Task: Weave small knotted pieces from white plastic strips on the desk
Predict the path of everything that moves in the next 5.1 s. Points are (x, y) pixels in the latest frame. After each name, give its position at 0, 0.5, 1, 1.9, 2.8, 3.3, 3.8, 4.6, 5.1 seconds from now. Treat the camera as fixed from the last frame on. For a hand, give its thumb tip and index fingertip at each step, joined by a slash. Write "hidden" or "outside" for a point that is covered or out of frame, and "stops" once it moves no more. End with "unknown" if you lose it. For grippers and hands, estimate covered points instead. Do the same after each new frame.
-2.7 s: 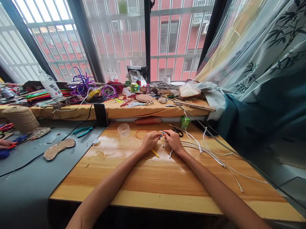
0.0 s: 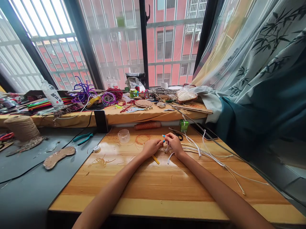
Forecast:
left hand: (163, 142)/(163, 146) (160, 137)/(162, 143) (157, 135)/(158, 139) (157, 135)/(159, 133) (163, 140)/(164, 141) (158, 137)/(161, 136) (159, 138)/(159, 129) (158, 137)/(157, 132) (158, 138)/(160, 134)

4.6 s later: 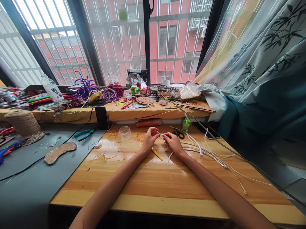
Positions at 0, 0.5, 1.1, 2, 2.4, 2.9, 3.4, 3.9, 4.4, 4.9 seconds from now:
left hand: (160, 134)/(158, 130) (160, 135)/(161, 132) (159, 133)/(160, 130) (159, 134)/(159, 132) (159, 136)/(162, 134) (159, 137)/(163, 134) (158, 136)/(161, 133) (159, 137)/(162, 134) stops

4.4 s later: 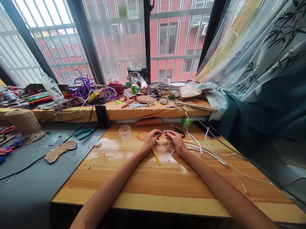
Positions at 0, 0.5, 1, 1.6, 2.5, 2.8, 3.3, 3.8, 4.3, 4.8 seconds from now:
right hand: (166, 133)/(164, 132) (165, 133)/(165, 131) (167, 132)/(169, 131) (164, 135)/(163, 133) (163, 134)/(165, 134) (164, 133)/(165, 134) (164, 132)/(167, 134) (166, 131)/(169, 133) (168, 131)/(170, 132) (171, 131)/(172, 131)

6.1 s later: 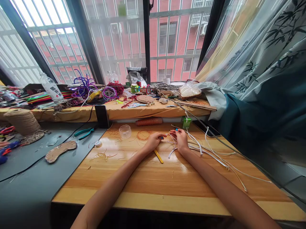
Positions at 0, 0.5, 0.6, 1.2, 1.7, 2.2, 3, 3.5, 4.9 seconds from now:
white plastic strip knot piece: (171, 135) (172, 136) (172, 136) (173, 136) (169, 134) (167, 136) (165, 135) (163, 134) (162, 132)
right hand: (175, 129)/(177, 130) (176, 128)/(178, 130) (176, 129)/(178, 130) (176, 128)/(178, 130) (174, 130)/(175, 129) (170, 133)/(169, 124) (165, 133)/(164, 133) stops

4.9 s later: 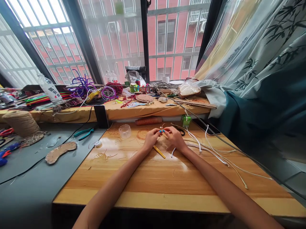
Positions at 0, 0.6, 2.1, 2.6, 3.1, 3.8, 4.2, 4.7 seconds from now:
right hand: (166, 130)/(164, 130) (163, 134)/(158, 131) (162, 134)/(163, 137) (162, 133)/(165, 137) (162, 134)/(165, 137) (162, 134)/(162, 138) (162, 134)/(161, 138) (161, 137)/(161, 140)

